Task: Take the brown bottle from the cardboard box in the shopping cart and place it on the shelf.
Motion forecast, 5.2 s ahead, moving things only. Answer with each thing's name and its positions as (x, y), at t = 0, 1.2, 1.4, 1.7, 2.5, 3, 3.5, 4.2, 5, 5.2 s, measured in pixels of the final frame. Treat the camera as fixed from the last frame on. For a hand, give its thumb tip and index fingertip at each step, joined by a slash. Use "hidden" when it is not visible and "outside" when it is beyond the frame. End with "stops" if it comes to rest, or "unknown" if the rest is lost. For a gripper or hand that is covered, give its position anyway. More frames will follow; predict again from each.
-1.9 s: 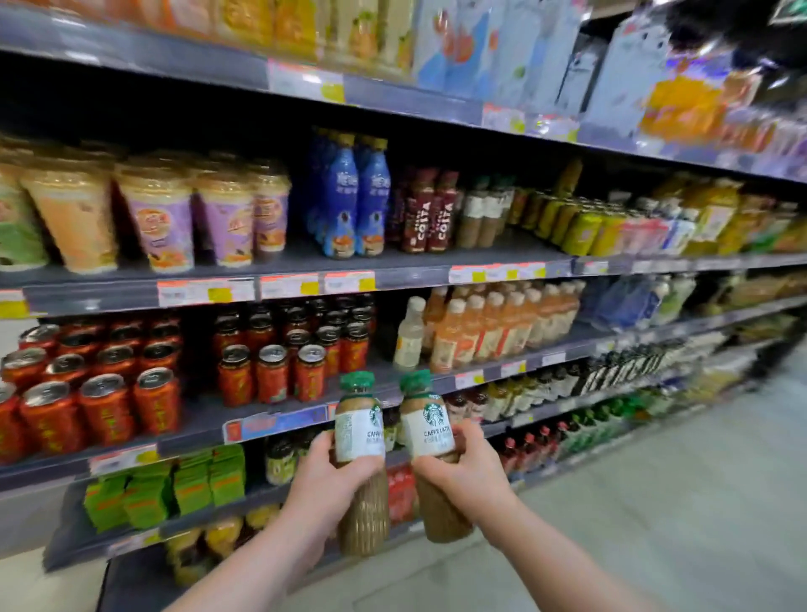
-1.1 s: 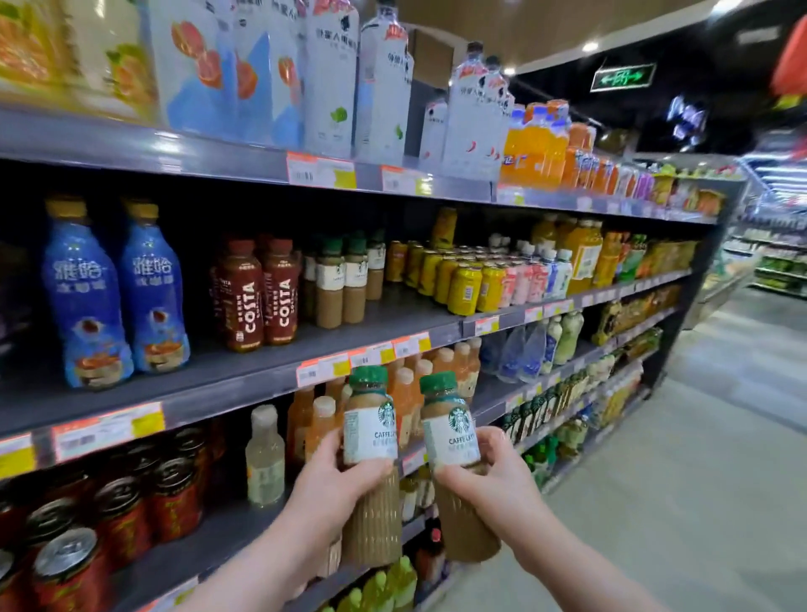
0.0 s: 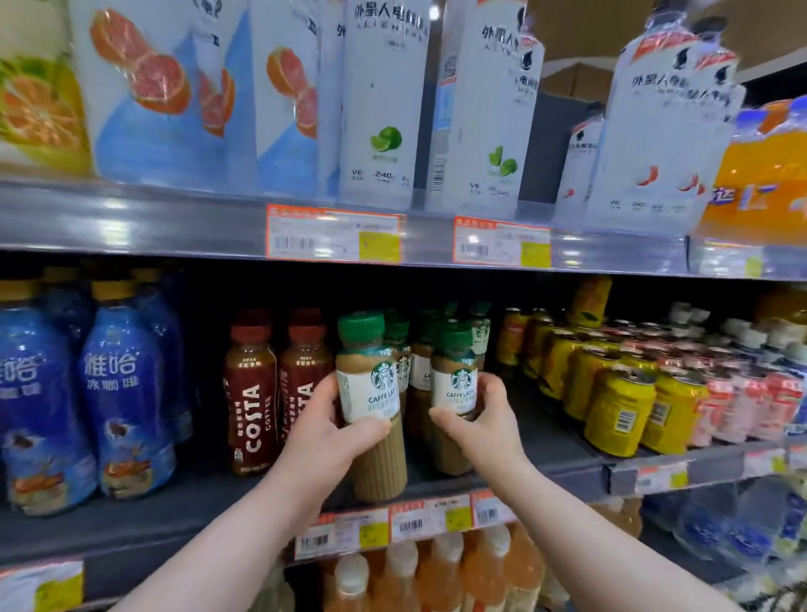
brown Starbucks latte bottle with green cap: (372, 406) (409, 403) (411, 404) (409, 402) (417, 405) (424, 425) hidden hidden hidden hidden
brown Starbucks latte bottle with green cap: (453, 399) (450, 399) (447, 400) (447, 398) (453, 399) (472, 423) hidden hidden hidden hidden
left hand: (387, 427)/(377, 370) (413, 437)/(380, 399) (412, 440)/(381, 400) (411, 439)/(374, 396) (415, 436)/(372, 399) outside/(129, 574) unknown
right hand: (432, 409)/(464, 374) (424, 442)/(440, 395) (421, 443)/(435, 393) (420, 441)/(432, 393) (424, 441)/(443, 393) outside/(228, 516) unknown

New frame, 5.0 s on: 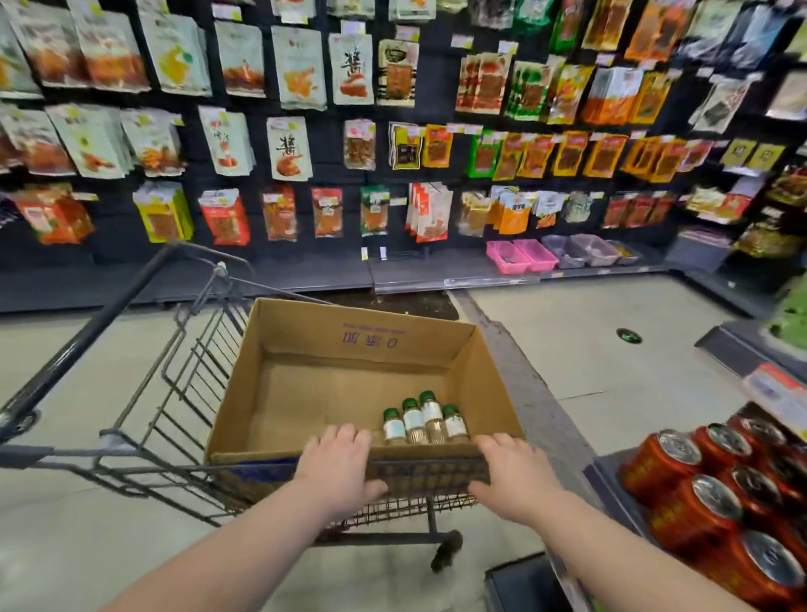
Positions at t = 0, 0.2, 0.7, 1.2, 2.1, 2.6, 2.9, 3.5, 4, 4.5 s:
brown Starbucks latte bottle with green cap: (395, 432) (395, 432) (395, 432) (395, 432) (390, 444) (383, 453) (383, 444) (378, 391) (412, 391) (555, 602)
brown Starbucks latte bottle with green cap: (455, 427) (455, 427) (455, 427) (455, 427) (450, 435) (450, 448) (449, 439) (434, 392) (472, 430) outside
left hand: (392, 476)/(374, 426) (380, 426)/(370, 385) (382, 401)/(374, 380) (393, 411)/(377, 398) (405, 437)/(380, 433) (399, 443)/(372, 441) (397, 438)/(376, 432) (392, 386)/(378, 379) (427, 392)/(424, 374) outside/(589, 578)
right hand: (467, 476)/(468, 435) (461, 421)/(468, 392) (452, 404)/(466, 391) (454, 411)/(460, 405) (444, 435)/(457, 427) (439, 442)/(453, 445) (438, 435)/(451, 435) (423, 386)/(436, 383) (459, 412)/(483, 410) outside

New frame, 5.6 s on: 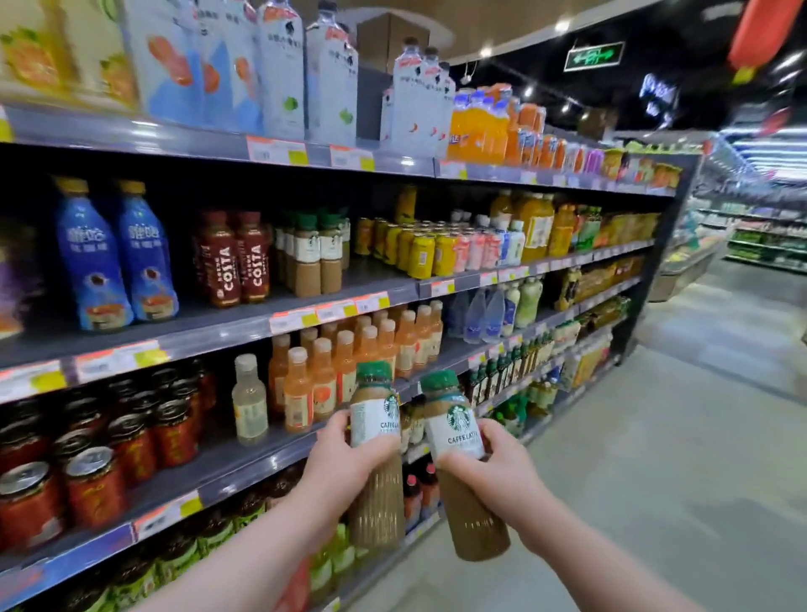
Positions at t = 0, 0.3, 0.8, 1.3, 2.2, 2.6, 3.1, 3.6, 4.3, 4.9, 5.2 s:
brown Starbucks latte bottle with green cap: (376, 454) (385, 344) (346, 292) (345, 273) (368, 260) (387, 242) (379, 244) (366, 247) (371, 240) (368, 243) (366, 244)
brown Starbucks latte bottle with green cap: (462, 464) (450, 347) (401, 291) (376, 240) (349, 246) stops
left hand: (402, 439)/(375, 408) (407, 331)/(385, 316) (363, 284)/(348, 270) (352, 270)/(341, 253) (379, 255)/(359, 242) (394, 245)/(382, 226) (394, 268)/(371, 246) (391, 315)/(375, 307) (381, 299)/(373, 281) stops
right hand: (442, 456)/(449, 435) (434, 343)/(442, 330) (389, 284)/(397, 276) (367, 239)/(374, 228) (340, 251)/(340, 237) (385, 220)/(377, 225) (372, 247)/(375, 234) (361, 255)/(363, 237) (344, 225)/(333, 200) (357, 236)/(361, 207) (355, 236)/(355, 220)

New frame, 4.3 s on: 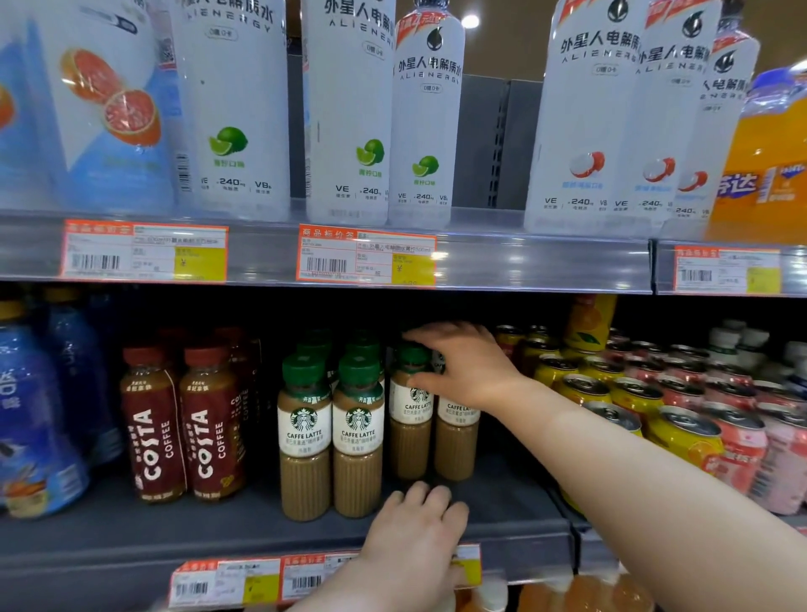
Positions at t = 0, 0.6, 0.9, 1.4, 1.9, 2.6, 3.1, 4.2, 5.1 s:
left hand: (464, 552)/(463, 488) (458, 557)/(460, 490) (463, 562)/(460, 491) (465, 553)/(463, 482) (411, 605)/(381, 516) unknown
right hand: (405, 372)/(398, 318) (436, 393)/(468, 328) (434, 391)/(452, 351) (467, 420)/(480, 355) (426, 552)/(420, 479) unknown

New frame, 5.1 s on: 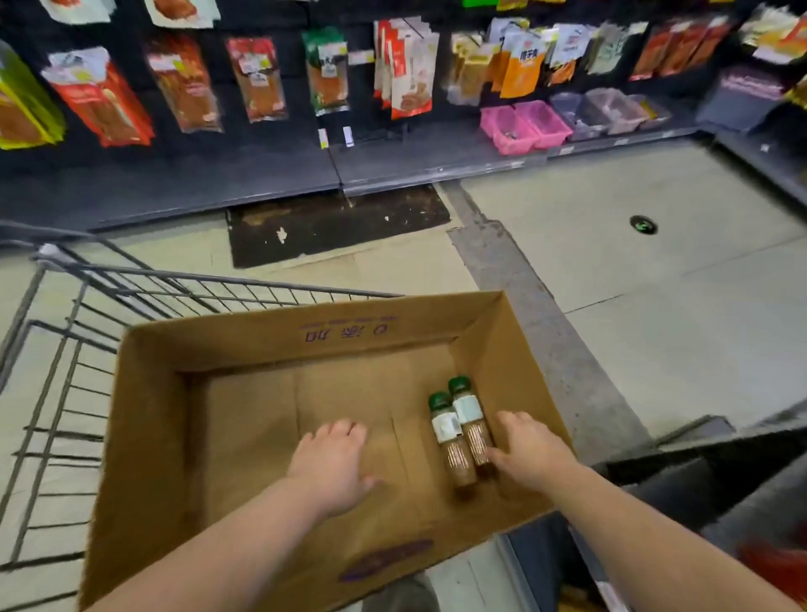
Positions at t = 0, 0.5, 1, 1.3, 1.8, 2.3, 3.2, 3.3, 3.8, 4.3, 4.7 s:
brown Starbucks latte bottle with green cap: (451, 439) (451, 439) (435, 444) (424, 450) (419, 446) (421, 414) (573, 573) outside hidden hidden hidden
brown Starbucks latte bottle with green cap: (472, 421) (472, 421) (457, 430) (451, 443) (452, 445) (465, 415) outside outside hidden hidden hidden
left hand: (385, 469)/(368, 421) (445, 452)/(424, 428) (443, 443)/(416, 431) (442, 443)/(413, 436) (435, 441)/(412, 425) (442, 409)/(418, 386) outside/(622, 518) outside unknown
right hand: (482, 446)/(495, 412) (470, 427)/(478, 405) (451, 429)/(461, 417) (436, 446)/(449, 429) (436, 446)/(449, 435) (446, 412)/(460, 393) outside outside unknown

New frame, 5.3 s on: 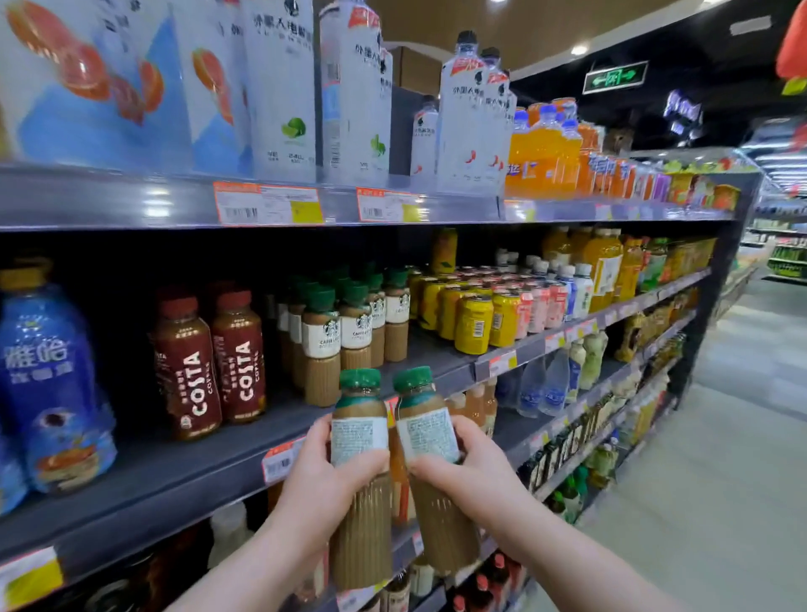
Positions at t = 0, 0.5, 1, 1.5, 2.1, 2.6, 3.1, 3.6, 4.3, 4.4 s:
brown Starbucks latte bottle with green cap: (361, 477) (376, 388) (389, 378) (381, 368) (391, 358) (434, 324) (422, 324) (408, 329) stops
brown Starbucks latte bottle with green cap: (435, 469) (424, 333) (394, 331) (388, 333) (381, 335) (392, 331) stops
left hand: (389, 460)/(368, 420) (401, 372)/(365, 346) (402, 361)/(365, 341) (394, 351)/(359, 330) (411, 344)/(373, 323) (457, 318)/(423, 290) (406, 312)/(382, 278) (386, 337)/(381, 283) stops
right hand: (408, 459)/(420, 424) (410, 329)/(422, 307) (381, 336)/(391, 309) (392, 360)/(381, 322) (382, 365)/(381, 329) (447, 333)/(418, 305) (413, 343)/(417, 311) (412, 357)/(405, 325) stops

